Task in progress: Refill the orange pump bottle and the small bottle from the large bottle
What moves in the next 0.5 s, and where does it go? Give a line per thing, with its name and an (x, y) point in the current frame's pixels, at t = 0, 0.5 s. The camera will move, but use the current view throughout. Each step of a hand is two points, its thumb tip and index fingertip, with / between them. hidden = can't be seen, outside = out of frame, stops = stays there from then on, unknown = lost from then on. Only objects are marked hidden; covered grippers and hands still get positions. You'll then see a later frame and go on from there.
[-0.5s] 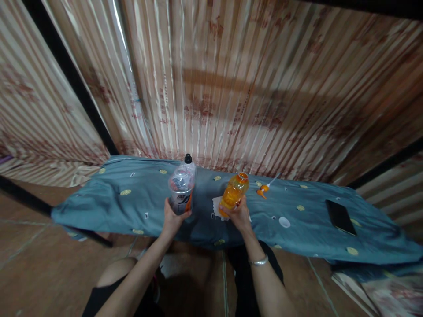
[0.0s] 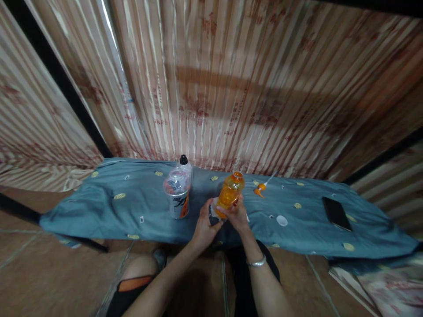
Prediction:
white paper tissue: (216, 210) (235, 210)
right hand: (218, 204)/(233, 191) (241, 198)/(239, 191)

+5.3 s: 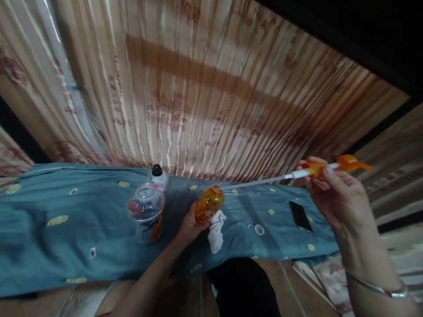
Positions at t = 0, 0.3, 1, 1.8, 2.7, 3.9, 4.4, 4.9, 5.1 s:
orange pump head with tube: (327, 167) (258, 154) (221, 182) stops
right hand: (320, 164)/(310, 161) (251, 162)/(247, 156) (213, 189)/(211, 186) (217, 193)/(211, 187) (215, 195)/(210, 186) (211, 197)/(213, 180) (211, 197)/(214, 184) (212, 195)/(210, 184) (209, 193)/(216, 183)

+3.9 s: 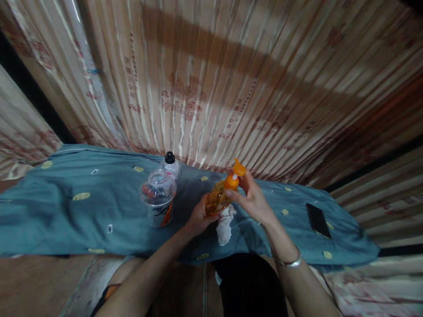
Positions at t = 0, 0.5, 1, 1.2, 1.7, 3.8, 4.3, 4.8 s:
orange pump bottle: hidden (219, 198) (219, 198) (218, 198) (219, 198) (221, 197) (226, 194) (252, 202)
orange pump head with tube: (235, 175) (236, 176) (237, 175) (236, 175) (236, 175) (236, 175) (246, 167) (281, 176)
right hand: (225, 189)/(227, 171) (224, 189)/(228, 176) (226, 187)/(224, 176) (222, 185)/(230, 175) (222, 186)/(228, 170) (215, 198)/(238, 176) (216, 196)/(238, 180) (242, 207)/(263, 191)

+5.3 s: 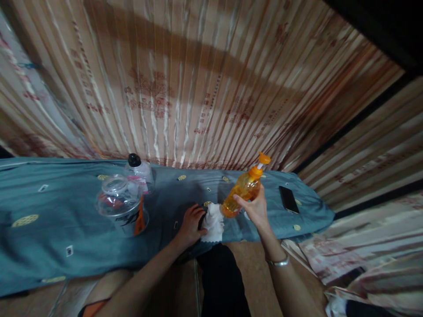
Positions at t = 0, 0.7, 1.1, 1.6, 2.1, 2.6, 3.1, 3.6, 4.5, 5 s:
orange pump bottle: (241, 194) (242, 176) stops
orange pump head with tube: (260, 166) (257, 155) stops
white paper tissue: (213, 223) (213, 223) (209, 226) (176, 208) (204, 216) (157, 227) (199, 208) (194, 223) (192, 220) (187, 222)
left hand: (208, 224)/(207, 213) (208, 228)/(207, 217) (201, 224)/(200, 214) (181, 229)/(181, 217) (166, 246)/(167, 236) (166, 240)/(169, 225) (167, 238)/(174, 221) (180, 217)/(181, 212) (179, 218)/(177, 212) (174, 242)/(179, 222)
right hand: (234, 195)/(251, 181) (235, 176)/(256, 167) (215, 217)/(224, 201) (180, 215)/(175, 204) (216, 223)/(207, 212) (175, 243)/(158, 230) (207, 218)/(201, 211) (199, 211)/(189, 212) (208, 210)/(206, 202) (198, 207)/(193, 209)

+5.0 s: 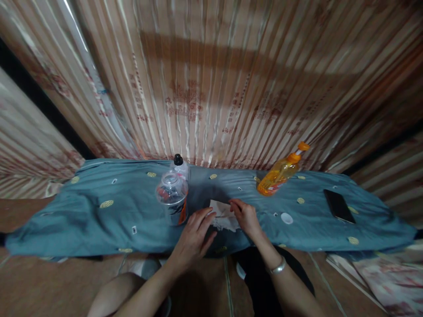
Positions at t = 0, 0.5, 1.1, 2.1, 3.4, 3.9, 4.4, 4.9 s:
white paper tissue: (223, 216) (236, 218) stops
small clear bottle with pink label: (180, 171) (180, 170) (220, 181) (233, 203) (232, 200) stops
black bottle cap: (178, 159) (177, 160) (245, 164) (262, 174) (257, 175) stops
left hand: (212, 232)/(217, 215) (208, 231)/(212, 213) (218, 222)/(205, 196) (231, 223)/(225, 200) (227, 220)/(222, 199) (226, 220)/(220, 197) (224, 219)/(219, 197) (223, 218)/(218, 197)
right hand: (231, 204)/(226, 205) (178, 171)/(184, 154) (235, 169)/(234, 166) (255, 177)/(250, 175) (260, 177)/(256, 174) (257, 179)/(255, 175) (253, 178)/(253, 175) (253, 179)/(253, 179)

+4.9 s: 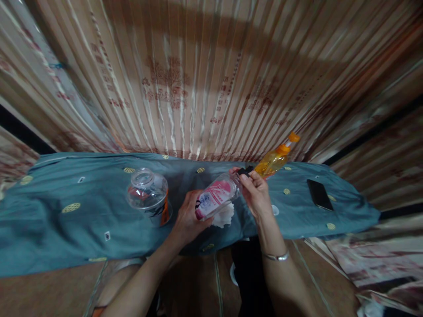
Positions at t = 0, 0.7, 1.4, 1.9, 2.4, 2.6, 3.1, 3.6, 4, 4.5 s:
large clear bottle with orange and white label: (149, 197) (149, 197) (149, 197) (149, 197) (149, 197) (149, 197) (149, 197) (149, 197) (153, 193) (169, 190)
small clear bottle with pink label: (217, 195) (219, 198) (218, 194) (216, 196) (216, 197) (214, 197) (230, 186) (228, 186) (222, 189) (230, 189)
black bottle cap: (244, 172) (249, 177) (259, 194) (256, 202) stops
left hand: (210, 216)/(205, 194) (210, 219)/(206, 196) (208, 216)/(204, 194) (212, 220)/(203, 195) (217, 226)/(205, 197) (214, 224)/(201, 195) (205, 230)/(197, 201) (156, 220)/(113, 195) (158, 208)/(152, 200) (159, 207)/(156, 200)
right hand: (241, 175)/(242, 174) (246, 180)/(244, 173) (254, 196)/(253, 191) (252, 192)/(258, 182) unknown

